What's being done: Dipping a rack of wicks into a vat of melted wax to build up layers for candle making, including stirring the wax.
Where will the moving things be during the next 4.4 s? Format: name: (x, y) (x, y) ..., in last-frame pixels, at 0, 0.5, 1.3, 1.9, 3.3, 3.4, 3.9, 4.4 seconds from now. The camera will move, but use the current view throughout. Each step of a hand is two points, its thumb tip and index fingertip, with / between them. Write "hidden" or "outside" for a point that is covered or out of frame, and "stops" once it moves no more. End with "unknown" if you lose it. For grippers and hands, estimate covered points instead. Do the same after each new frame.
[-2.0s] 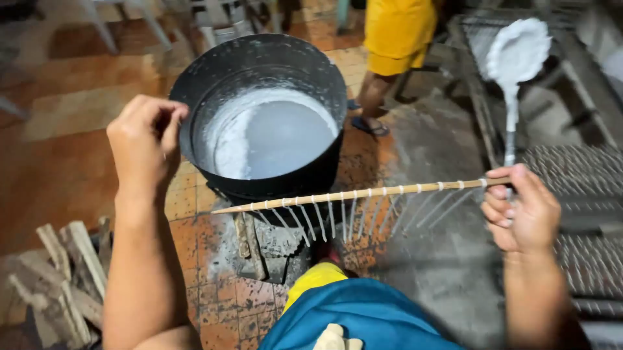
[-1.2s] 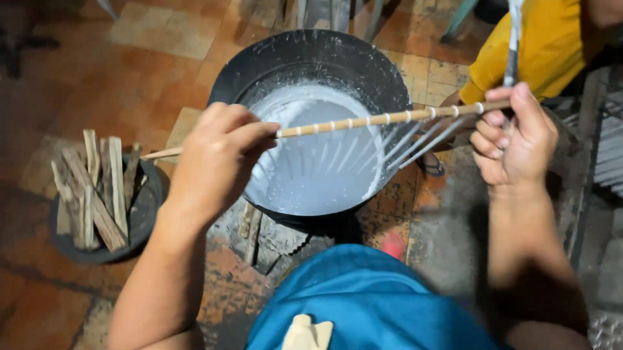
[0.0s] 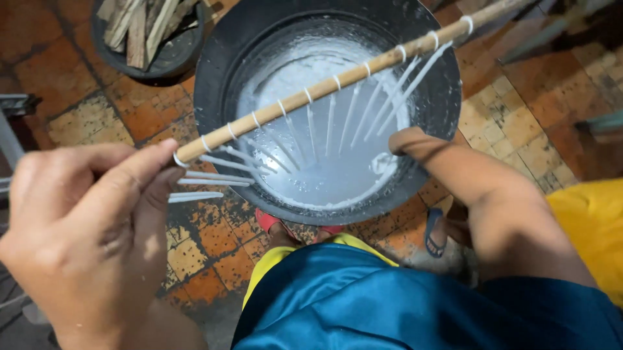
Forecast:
wax-coated metal ladle: (387, 158) (362, 86) (323, 115) (349, 175) (279, 127) (297, 124) (410, 160) (427, 162)
wooden rod with wax-coated wicks: (297, 100) (245, 97) (225, 100) (193, 104) (156, 58) (161, 34) (279, 20) (340, 114)
left hand: (175, 152)/(165, 137) (137, 164)/(123, 146) (130, 150)/(124, 142) (106, 147)/(104, 136) (104, 74)/(97, 68) (115, 50)/(106, 43) (248, 33)/(244, 25) (301, 132)/(301, 130)
right hand: (401, 147)/(401, 149) (385, 89)/(366, 85) (346, 120)/(336, 111) (358, 168)/(360, 172) (304, 148)/(302, 154) (322, 144)/(316, 134) (438, 208)/(437, 191) (443, 219)/(450, 202)

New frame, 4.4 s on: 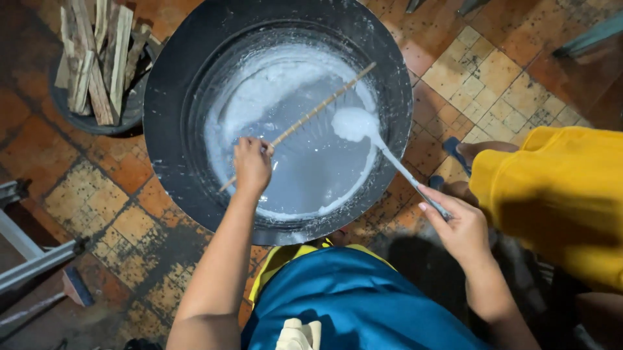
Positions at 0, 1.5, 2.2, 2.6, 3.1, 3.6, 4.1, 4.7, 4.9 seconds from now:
wax-coated metal ladle: (387, 154) (376, 106) (395, 92) (376, 71) (346, 30) (371, 115) (372, 295) outside outside
wooden rod with wax-coated wicks: (299, 124) (279, 98) outside (155, 44) (190, 104) (212, 120) (138, 212) (214, 237) (286, 234)
left hand: (267, 152)/(266, 151) (253, 119)/(250, 117) (105, 26)/(102, 29) (113, 81)/(98, 74) (135, 125)/(129, 114) outside (2, 163)/(18, 159) (18, 199)/(16, 181) (96, 167)/(108, 158)
right hand: (418, 206)/(419, 187) (372, 171)/(377, 154) (379, 177)/(386, 151) (397, 88)/(379, 89) (393, 52)/(360, 101) (377, 156)/(356, 187) outside/(366, 294) outside outside

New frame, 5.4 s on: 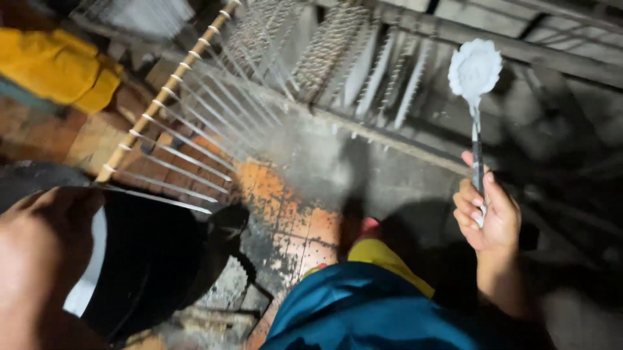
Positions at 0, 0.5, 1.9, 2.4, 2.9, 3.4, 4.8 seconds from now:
wax-coated metal ladle: (476, 122) (613, 121) outside outside outside outside (621, 138)
wooden rod with wax-coated wicks: (161, 100) (367, 29) (458, 75) (438, 73) (439, 73) (439, 76) (433, 90)
left hand: (97, 195)/(90, 198) (294, 108)/(279, 113) (421, 128)/(413, 127) (418, 126)/(409, 127) (423, 127)/(415, 129) (423, 129)/(419, 135) (414, 138)/(404, 136)
right hand: (489, 176)/(466, 156) outside/(590, 161) outside outside/(620, 167) outside/(611, 171) outside/(616, 169) outside/(615, 195)

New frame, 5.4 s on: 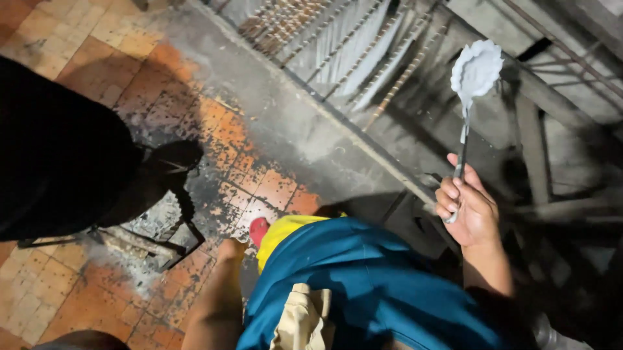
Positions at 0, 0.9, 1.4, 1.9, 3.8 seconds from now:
wax-coated metal ladle: (465, 122) (330, 154) (346, 135) (380, 45) (383, 7)
left hand: (247, 245)/(240, 250) (157, 252)/(162, 254) (194, 176)/(199, 179) (224, 76)/(228, 84) (232, 87)/(229, 91)
right hand: (458, 183)/(451, 155) (319, 201)/(317, 182) (330, 190)/(328, 170) (368, 98)/(362, 90) (354, 47)/(353, 46)

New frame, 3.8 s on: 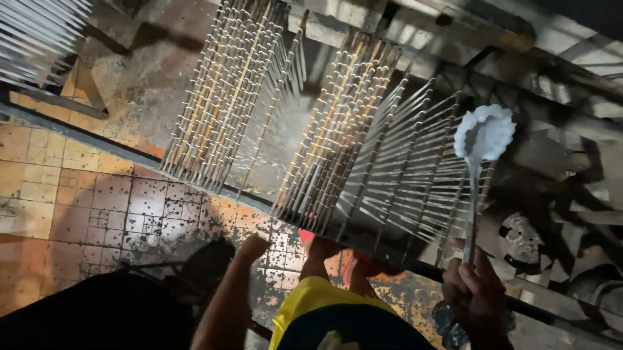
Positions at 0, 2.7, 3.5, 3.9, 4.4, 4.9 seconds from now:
wax-coated metal ladle: (474, 185) hidden outside outside outside outside
left hand: (272, 240)/(269, 243) (300, 110)/(306, 106) unknown

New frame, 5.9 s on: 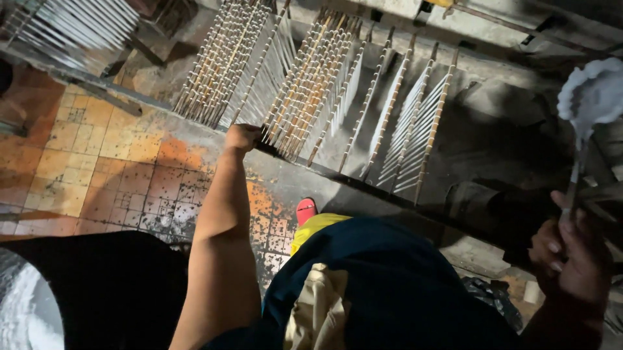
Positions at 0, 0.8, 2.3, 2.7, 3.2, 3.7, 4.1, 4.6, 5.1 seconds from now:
wax-coated metal ladle: (579, 156) (556, 134) (553, 136) (565, 149) (568, 153) (547, 92) outside (30, 89) outside
wooden rod with thin wicks: hidden hidden hidden (325, 86) (324, 80) (302, 39) (167, 57) outside outside
left hand: (260, 136)/(261, 131) (292, 157)/(293, 158) (295, 151)/(296, 156) (298, 149)/(293, 155) (292, 147)/(291, 149) (257, 121)/(248, 133) (90, 186)/(77, 182) outside outside
right hand: (568, 221)/(554, 194) (551, 206)/(535, 181) (545, 208)/(532, 180) (553, 218)/(541, 189) (556, 219)/(542, 191) (535, 153)/(557, 114) (420, 23)/(398, 13) (84, 97)/(78, 115) outside

